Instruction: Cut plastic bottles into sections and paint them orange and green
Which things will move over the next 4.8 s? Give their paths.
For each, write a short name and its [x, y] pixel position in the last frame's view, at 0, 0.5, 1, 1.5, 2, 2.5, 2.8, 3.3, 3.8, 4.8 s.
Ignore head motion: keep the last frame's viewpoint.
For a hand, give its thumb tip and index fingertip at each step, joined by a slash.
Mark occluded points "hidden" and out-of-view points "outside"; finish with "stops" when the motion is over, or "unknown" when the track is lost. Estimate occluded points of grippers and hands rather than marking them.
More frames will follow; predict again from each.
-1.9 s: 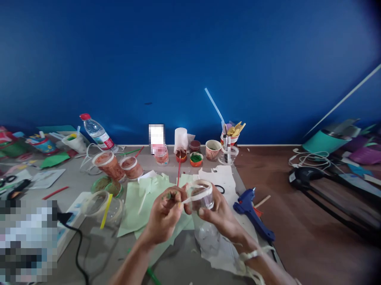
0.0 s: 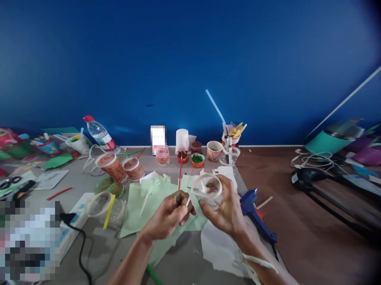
tall clear cut plastic bottle with taped rim: [208, 195] [213, 220] [202, 200] [205, 198] [202, 200] [205, 199] [187, 189] [200, 222] [221, 239] [204, 241]
left hand: [188, 203]/[183, 212] [181, 201]/[178, 206] [180, 192]/[176, 198] [182, 195]/[180, 174] [185, 197]/[183, 202] [177, 193]/[177, 199] [176, 194]/[178, 199] [190, 209]/[190, 216] [180, 204]/[179, 209] [181, 185]/[177, 179]
right hand: [204, 200]/[213, 179] [209, 214]/[205, 196] [196, 210]/[203, 184] [201, 209]/[206, 178] [200, 215]/[200, 182] [239, 190]/[234, 173] [213, 212]/[209, 191] [204, 207]/[206, 215] [229, 195]/[230, 206] [211, 184]/[208, 198]

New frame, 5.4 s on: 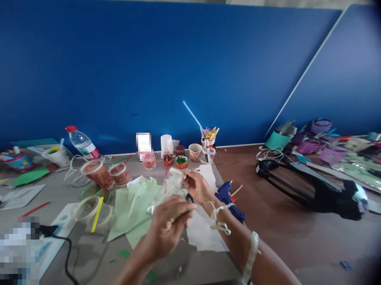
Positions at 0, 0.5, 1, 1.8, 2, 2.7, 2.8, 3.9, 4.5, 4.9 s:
tall clear cut plastic bottle with taped rim: [167, 190] [161, 187] [165, 188] [174, 201] [168, 198] [154, 192] [154, 192] [157, 196] [152, 197] [154, 197]
black-handled scissors: [189, 197] [189, 197] [189, 197] [189, 197] [189, 197] [189, 197] [189, 197] [194, 189] [188, 187] [187, 191]
left hand: [188, 213]/[197, 207] [215, 222]/[223, 218] [196, 213]/[199, 208] [175, 187]/[172, 174] [168, 183]/[168, 175] [146, 175]/[157, 174] [146, 176]/[157, 175] [152, 177]/[162, 174] [142, 179]/[157, 175] [146, 180]/[158, 176]
right hand: [186, 171]/[188, 176] [182, 168]/[184, 172] [188, 169]/[187, 171] [189, 172]/[183, 171] [187, 172]/[182, 169] [191, 163]/[188, 162] [191, 182]/[189, 180] [199, 192]/[197, 190] [201, 196]/[185, 184] [195, 198]/[182, 192]

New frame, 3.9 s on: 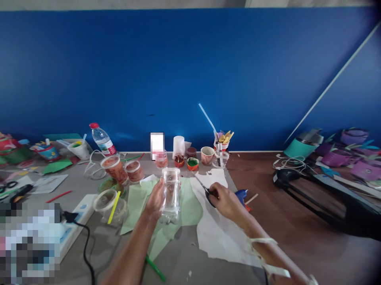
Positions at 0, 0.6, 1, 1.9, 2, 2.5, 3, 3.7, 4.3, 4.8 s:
tall clear cut plastic bottle with taped rim: [170, 196] [166, 195] [167, 195] [174, 199] [175, 198] [177, 199] [177, 199] [180, 200] stops
left hand: [166, 176]/[176, 174] [157, 177]/[171, 174] [159, 178]/[171, 175] [166, 181]/[177, 183] [166, 180]/[177, 180] [169, 180]/[179, 178] [168, 182]/[181, 183] [172, 183]/[184, 182] [177, 183]/[178, 179] [181, 187]/[183, 181]
right hand: [212, 196]/[209, 194] [217, 200]/[200, 186] [209, 201]/[195, 194] [213, 199]/[196, 197] [213, 199]/[195, 198] [212, 202]/[193, 199] [213, 198]/[196, 196] [214, 198]/[198, 196] [211, 199]/[194, 200] [212, 198]/[196, 199]

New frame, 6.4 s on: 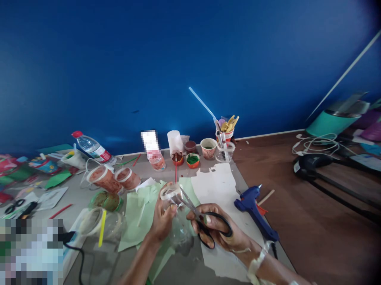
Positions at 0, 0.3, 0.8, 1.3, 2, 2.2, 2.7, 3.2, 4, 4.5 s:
tall clear cut plastic bottle with taped rim: [178, 217] [180, 219] [185, 222] [179, 221] [182, 220] [190, 220] [200, 227] [199, 229] [200, 236] [204, 228]
black-handled scissors: [201, 217] [200, 218] [200, 211] [201, 194] [205, 193] [210, 193] stops
left hand: [178, 202]/[178, 189] [180, 202]/[181, 198] [183, 208]/[185, 192] [157, 197]/[182, 193] [167, 197]/[178, 190] [180, 203]/[185, 187] [179, 202]/[178, 195] [179, 202]/[181, 202] [177, 197]/[179, 202] [162, 200]/[173, 203]
right hand: [207, 219]/[191, 221] [201, 223]/[189, 222] [200, 216]/[190, 216] [201, 204]/[202, 182] [206, 195]/[203, 187] [202, 201]/[191, 192] [194, 211]/[194, 194] [187, 216]/[189, 196] [191, 211]/[191, 202] [193, 210]/[195, 199]

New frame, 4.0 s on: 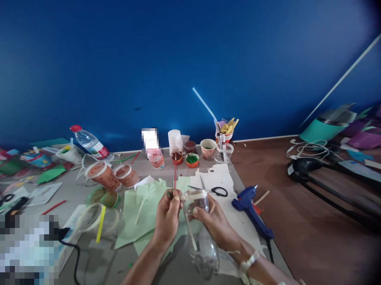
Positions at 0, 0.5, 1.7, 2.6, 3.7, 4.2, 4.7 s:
tall clear cut plastic bottle with taped rim: [201, 231] [204, 224] [200, 235] [202, 229] [218, 223] [214, 219] [205, 226]
short clear plastic bottle section with taped rim: [99, 222] [99, 222] [99, 222] [99, 222] [181, 185] [176, 167] [176, 167]
yellow stick: [101, 224] [101, 224] [101, 224] [101, 224] [167, 180] [183, 158] [183, 158]
left hand: [178, 194]/[179, 199] [163, 197]/[173, 200] [173, 200]/[175, 211] [185, 202]/[178, 209] [191, 201]/[194, 214] [191, 213]/[196, 197] [201, 243]/[208, 198]
right hand: [192, 207]/[191, 199] [193, 207]/[194, 197] [190, 213]/[193, 208] [191, 211]/[192, 201] [218, 193]/[198, 194] [219, 193]/[202, 184] [224, 195]/[205, 177]

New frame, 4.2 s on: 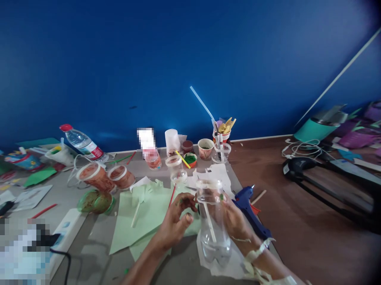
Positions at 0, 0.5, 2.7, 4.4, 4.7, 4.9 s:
tall clear cut plastic bottle with taped rim: [213, 222] [204, 229] [171, 255] [173, 278] [169, 279] outside
short clear plastic bottle section with taped rim: [176, 169] [176, 169] [131, 174] [89, 247] [75, 250] [75, 250]
left hand: [190, 216]/[194, 199] [200, 248]/[207, 200] [144, 255]/[188, 235] outside/[203, 271] outside outside
right hand: [218, 195]/[200, 186] [223, 197]/[204, 178] [138, 186]/[139, 170] [112, 236]/[90, 226] [112, 229]/[98, 219] [121, 216]/[113, 209]

